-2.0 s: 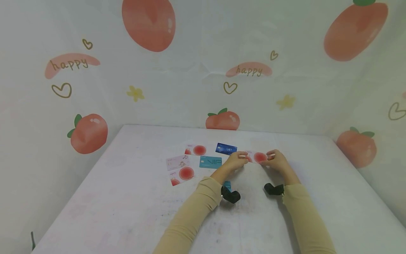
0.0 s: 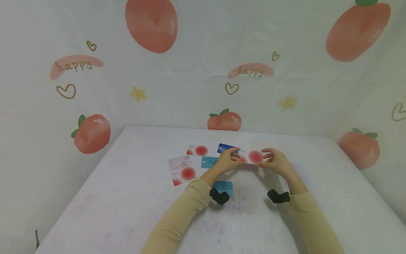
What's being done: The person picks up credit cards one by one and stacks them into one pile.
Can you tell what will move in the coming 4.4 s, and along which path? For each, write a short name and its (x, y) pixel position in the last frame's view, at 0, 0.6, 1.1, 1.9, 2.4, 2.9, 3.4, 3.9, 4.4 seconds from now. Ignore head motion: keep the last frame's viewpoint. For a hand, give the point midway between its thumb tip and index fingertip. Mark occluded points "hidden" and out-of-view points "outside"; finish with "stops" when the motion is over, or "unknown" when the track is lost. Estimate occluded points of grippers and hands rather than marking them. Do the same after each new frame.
white card with red circles: (251, 157) (246, 158) (242, 160) (233, 163) (228, 165) (225, 168) (223, 172) (221, 174) (221, 177)
left hand: (240, 156) (235, 158) (230, 161) (221, 164) (216, 166) (213, 169) (211, 172) (209, 175) (208, 177)
right hand: (259, 159) (255, 160) (249, 162) (241, 165) (236, 167) (233, 169) (231, 172) (229, 176) (229, 179)

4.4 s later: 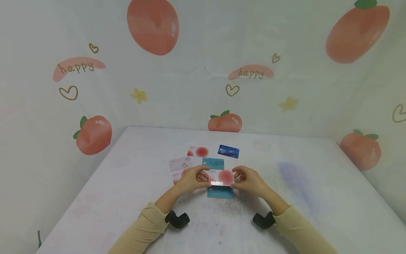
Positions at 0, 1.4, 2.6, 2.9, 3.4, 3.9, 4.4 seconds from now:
white card with red circles: (221, 178) (220, 184) (220, 188) stops
left hand: (208, 178) (208, 185) (208, 190) stops
right hand: (230, 180) (229, 186) (230, 192) stops

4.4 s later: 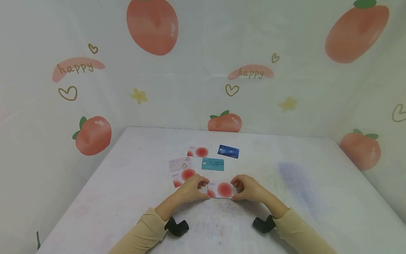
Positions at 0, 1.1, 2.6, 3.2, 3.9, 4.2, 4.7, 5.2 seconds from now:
left hand: (208, 192) (208, 192) (202, 178) (200, 167) (201, 164) stops
right hand: (230, 193) (230, 193) (228, 180) (227, 168) (223, 165) stops

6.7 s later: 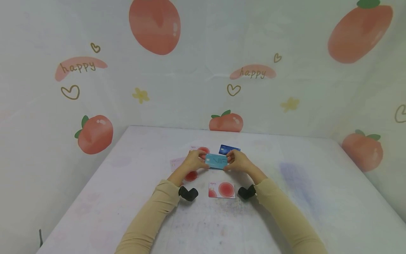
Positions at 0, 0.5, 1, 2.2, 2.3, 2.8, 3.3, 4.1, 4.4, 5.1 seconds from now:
teal VIP card: (216, 162) (218, 160) (219, 161) (220, 164) (220, 165) (220, 167) (220, 170) (221, 173) (221, 175) (221, 179)
left hand: (206, 161) (207, 160) (207, 162) (208, 164) (207, 164) (208, 168) (207, 171) (209, 175) (208, 177) (208, 180)
right hand: (224, 164) (226, 162) (227, 162) (230, 165) (229, 165) (230, 168) (230, 171) (231, 176) (231, 177) (231, 181)

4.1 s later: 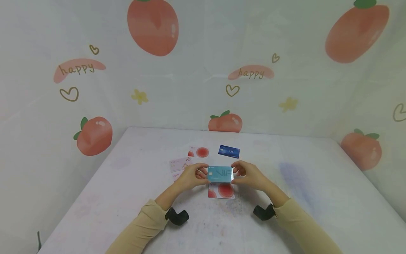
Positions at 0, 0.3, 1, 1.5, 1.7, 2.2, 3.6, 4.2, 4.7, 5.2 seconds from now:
teal VIP card: (220, 174) (220, 176) (221, 179) (221, 182) (221, 182) (221, 184) (221, 189) stops
left hand: (208, 175) (208, 177) (208, 181) (208, 183) (208, 184) (208, 186) (209, 191) stops
right hand: (230, 176) (230, 177) (230, 181) (230, 183) (231, 184) (231, 186) (231, 192) stops

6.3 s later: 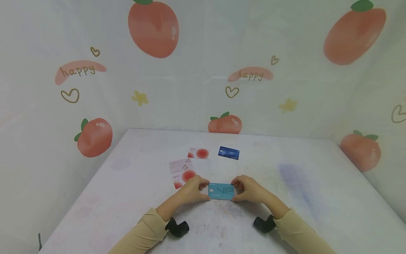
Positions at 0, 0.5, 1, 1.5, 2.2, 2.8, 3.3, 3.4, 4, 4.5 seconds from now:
left hand: (208, 193) (208, 189) (208, 180) (208, 170) (209, 158) (215, 154) (217, 154) stops
right hand: (230, 194) (230, 190) (232, 182) (234, 174) (238, 163) (238, 157) stops

